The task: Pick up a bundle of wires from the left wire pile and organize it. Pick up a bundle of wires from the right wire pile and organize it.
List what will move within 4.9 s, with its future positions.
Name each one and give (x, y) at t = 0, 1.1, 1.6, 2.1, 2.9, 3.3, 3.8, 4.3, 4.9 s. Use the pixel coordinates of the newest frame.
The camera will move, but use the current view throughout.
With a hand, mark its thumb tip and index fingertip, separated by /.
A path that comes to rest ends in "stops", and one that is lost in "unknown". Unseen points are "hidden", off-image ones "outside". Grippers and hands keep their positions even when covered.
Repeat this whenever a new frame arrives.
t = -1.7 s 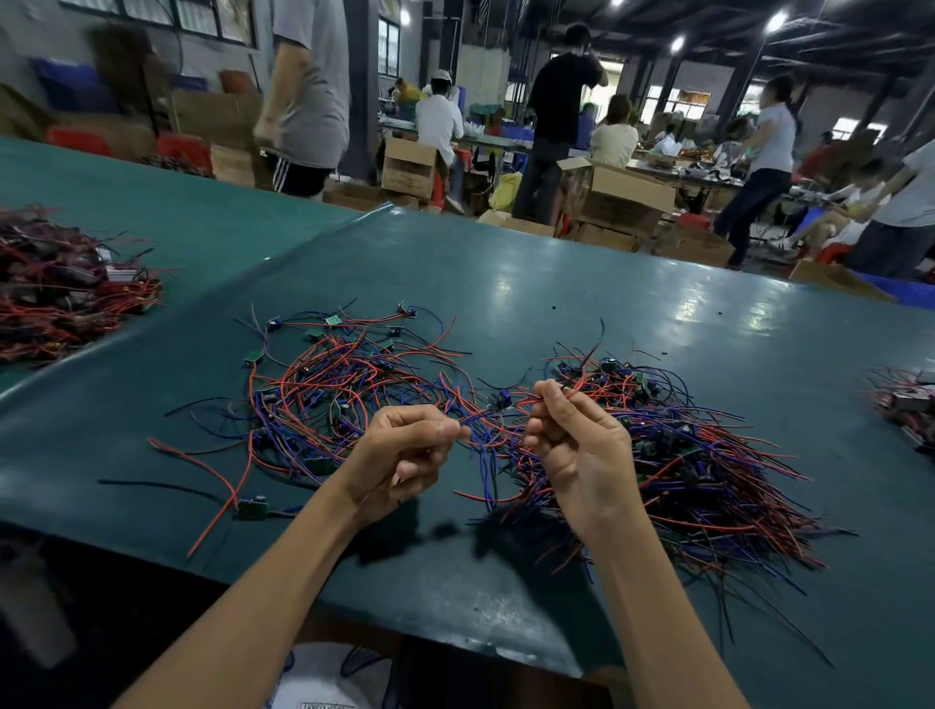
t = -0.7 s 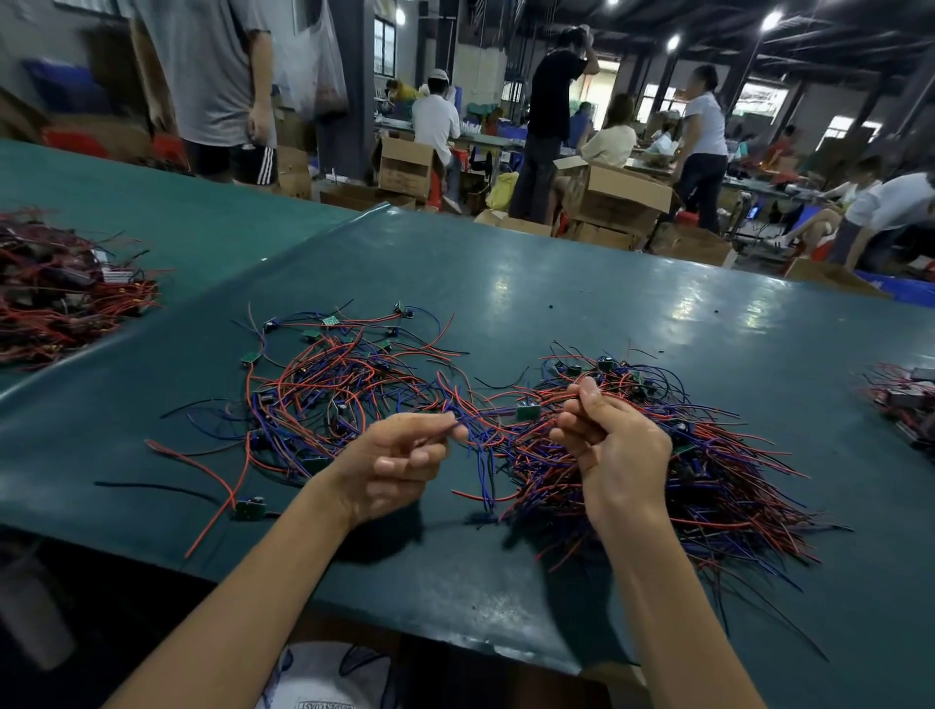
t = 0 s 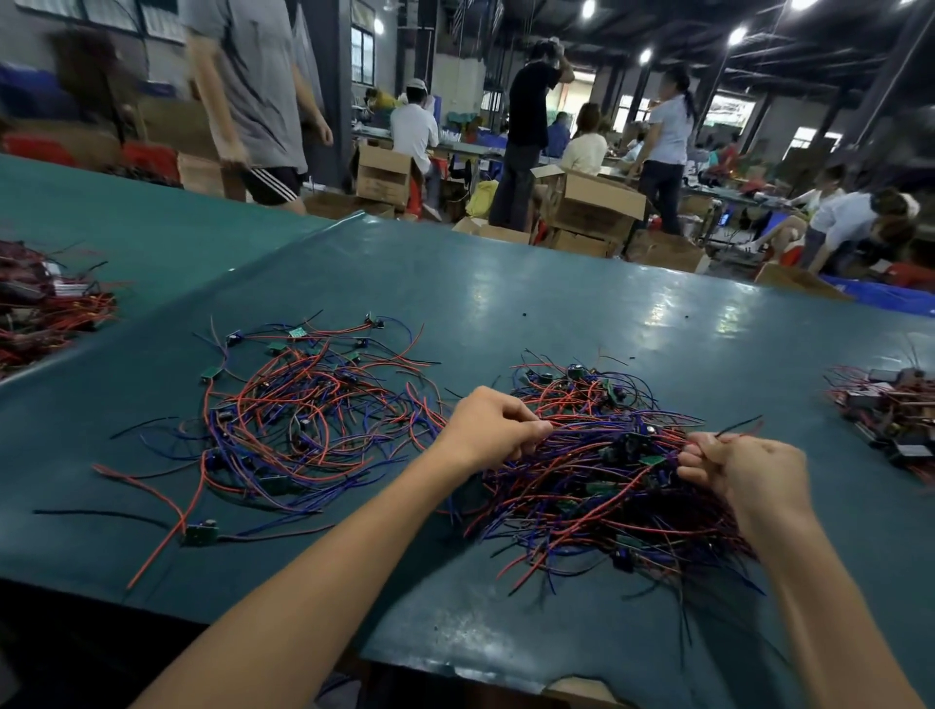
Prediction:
small green circuit board with red and blue wires: hidden (293, 428) (286, 283) (450, 422) (465, 456) (472, 463) (475, 477) (448, 431) (453, 448)
left hand: (548, 424)/(540, 438) (307, 424)/(304, 429) (318, 282)/(315, 273) (447, 420)/(457, 419) (467, 465)/(471, 459) (470, 474)/(475, 464) (476, 488)/(477, 478) (447, 435)/(449, 432) (451, 442)/(451, 450)
right hand: (700, 451)/(692, 440) (454, 499)/(444, 493) (458, 492)/(447, 480) (510, 450)/(507, 428) (480, 408)/(482, 424) (516, 363)/(514, 376) (537, 322)/(532, 337) (487, 419)/(477, 450) (450, 459)/(436, 478)

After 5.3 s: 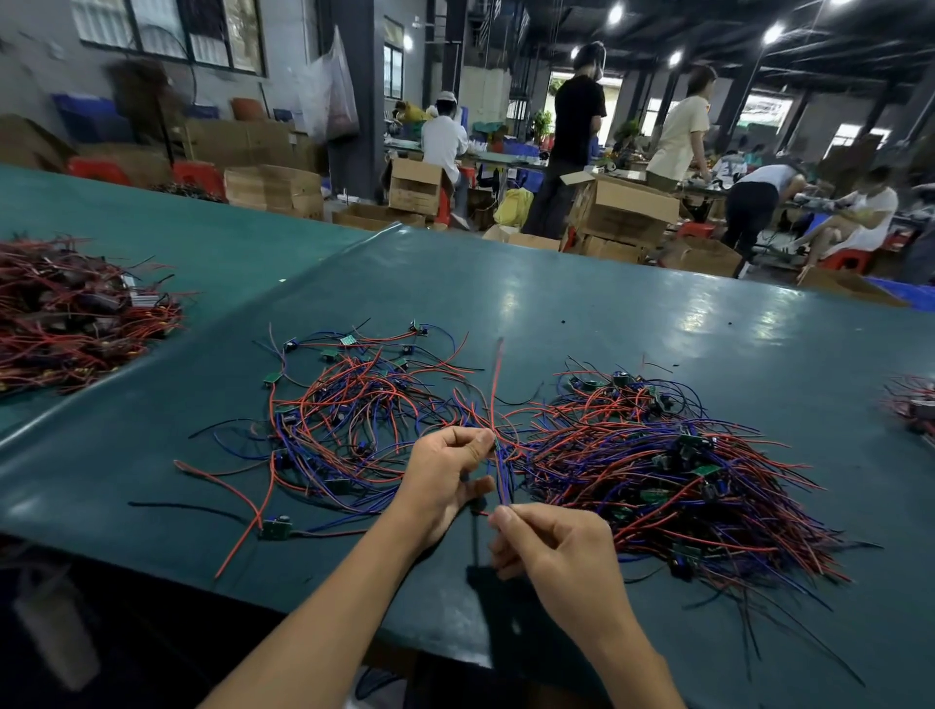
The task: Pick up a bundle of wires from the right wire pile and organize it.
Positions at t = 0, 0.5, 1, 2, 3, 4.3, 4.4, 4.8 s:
small green circuit board with red and blue wires: (492, 440) (479, 428) (473, 422) (476, 408) (699, 413) (648, 430) stops
left hand: (492, 436)/(494, 446) (482, 424)/(481, 430) (471, 417)/(472, 423) (474, 411)/(472, 411) (706, 422)/(689, 407) (342, 394)/(338, 401) (335, 413)/(332, 420) (342, 412)/(352, 418)
right hand: (499, 509)/(488, 531) (517, 529)/(502, 549) (534, 512)/(526, 519) (577, 509)/(574, 491) (570, 521)/(560, 522) (564, 514)/(546, 508) stops

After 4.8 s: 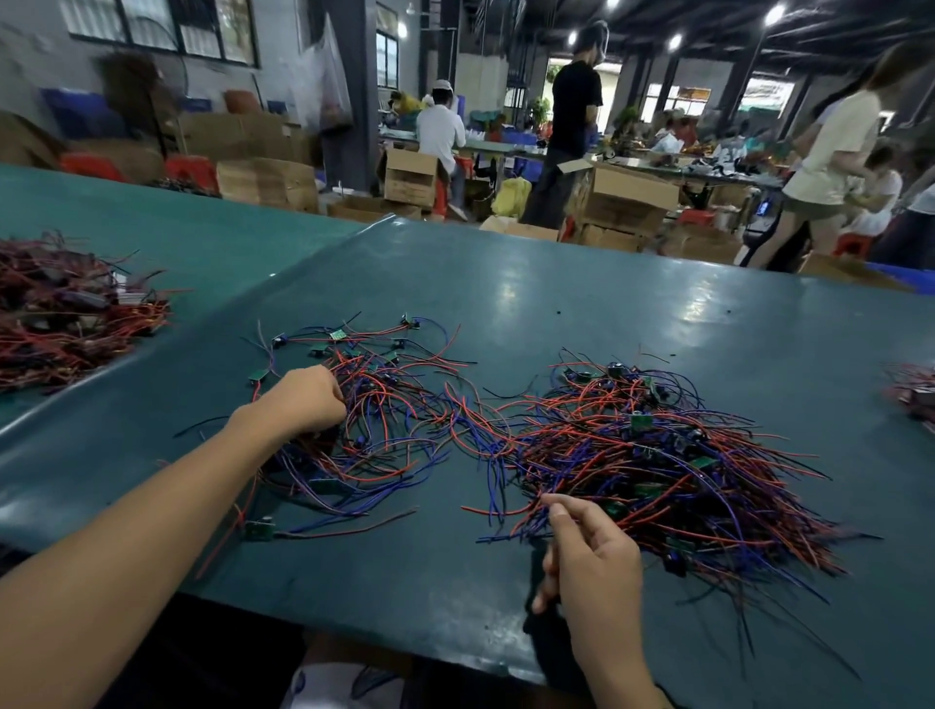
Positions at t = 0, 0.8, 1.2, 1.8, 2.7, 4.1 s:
small green circuit board with red and blue wires: (342, 408) (350, 268) (466, 358) (499, 433) (502, 435) (493, 429)
left hand: (330, 408)/(341, 413) (357, 273)/(357, 248) (466, 360)/(478, 351) (498, 437)/(500, 417) (501, 438)/(510, 434) (487, 427)/(495, 430)
right hand: (555, 510)/(537, 504) (539, 513)/(522, 512) (541, 514)/(524, 512) (573, 437)/(564, 424) (504, 414)/(498, 438) (557, 292)/(543, 297)

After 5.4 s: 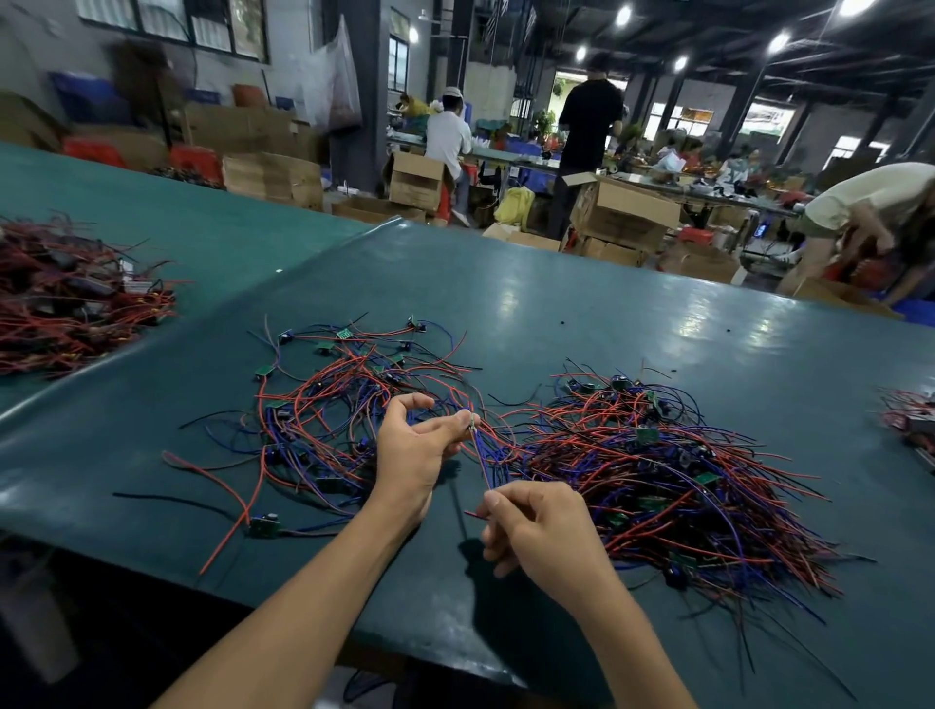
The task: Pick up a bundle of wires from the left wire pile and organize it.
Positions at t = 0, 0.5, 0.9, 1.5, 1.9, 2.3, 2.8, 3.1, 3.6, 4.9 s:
small green circuit board with red and blue wires: (470, 422) (464, 416) (467, 401) (455, 394) (468, 402) (498, 407) (700, 394) (682, 441) (648, 466) (648, 466)
left hand: (468, 413)/(432, 403) (454, 403)/(420, 399) (461, 404)/(460, 397) (449, 403)/(467, 392) (467, 408)/(468, 395) (492, 414)/(501, 397) (679, 385)/(696, 379) (677, 439)/(690, 422) (381, 379)/(387, 376) (509, 324)/(494, 323)
right hand: (492, 494)/(480, 522) (489, 522)/(477, 525) (558, 480)/(530, 535) (549, 495)/(536, 490) (542, 496)/(527, 495) (539, 500)/(524, 499) (532, 500)/(523, 497) (532, 521)/(525, 534) (521, 502)/(509, 508) (525, 479)/(511, 474)

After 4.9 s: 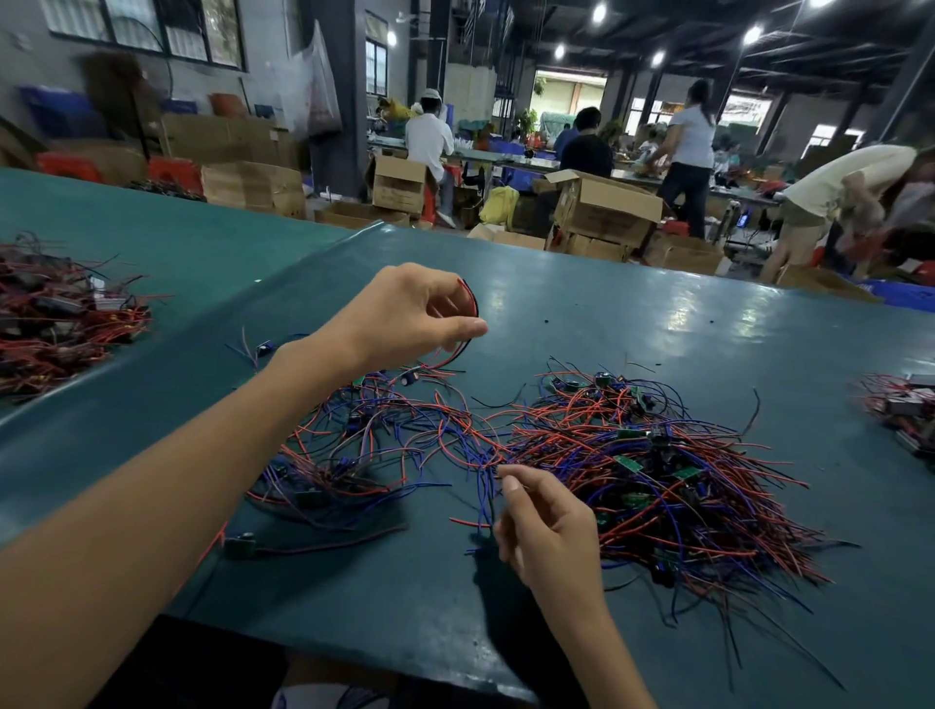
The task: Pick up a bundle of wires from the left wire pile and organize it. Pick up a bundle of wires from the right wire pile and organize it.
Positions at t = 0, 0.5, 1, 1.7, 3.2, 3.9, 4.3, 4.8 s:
small green circuit board with red and blue wires: (411, 376) (454, 384) (499, 429) (485, 467) (473, 461) (471, 458) (472, 459) (463, 438)
left hand: (484, 326)/(468, 326) (516, 313)/(509, 325) (506, 410)/(510, 434) (490, 458)/(495, 484) (474, 455)/(475, 479) (471, 454)/(461, 473) (471, 451)/(459, 475) (465, 437)/(476, 450)
right hand: (507, 482)/(493, 477) (459, 382)/(452, 389) (501, 390)/(497, 415) (530, 389)/(522, 401) (522, 379)/(528, 399) (522, 355)/(517, 364) (534, 350)/(527, 356) (504, 424)/(499, 439)

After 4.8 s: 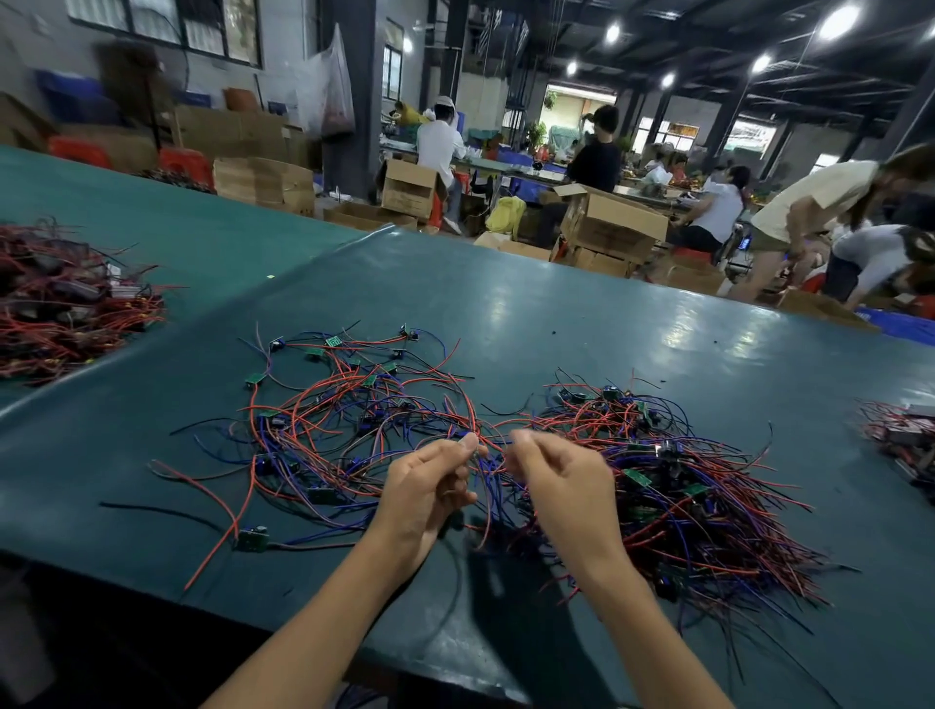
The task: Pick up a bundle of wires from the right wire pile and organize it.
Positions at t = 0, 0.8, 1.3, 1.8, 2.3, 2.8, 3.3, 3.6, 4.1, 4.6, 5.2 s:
small green circuit board with red and blue wires: (476, 444) (478, 460) (470, 454) (454, 443) (445, 434) (452, 433) (478, 444) (515, 441) (713, 429) (675, 462) (675, 462)
left hand: (479, 443)/(488, 457) (480, 453)/(477, 476) (471, 447)/(474, 472) (450, 434)/(465, 451) (437, 433)/(477, 434) (448, 438)/(488, 441) (486, 458)/(500, 452) (517, 461)/(530, 452) (697, 430)/(705, 414) (634, 389)/(628, 362) (400, 423)/(382, 411)
right hand: (517, 432)/(511, 447) (479, 518)/(471, 546) (494, 563)/(489, 592) (501, 551)/(489, 559) (575, 509)/(541, 498) (547, 522)/(523, 517) (546, 521)/(524, 519) (545, 521)/(524, 520) (542, 522)/(525, 531) (543, 521)/(523, 523) (540, 523)/(520, 521)

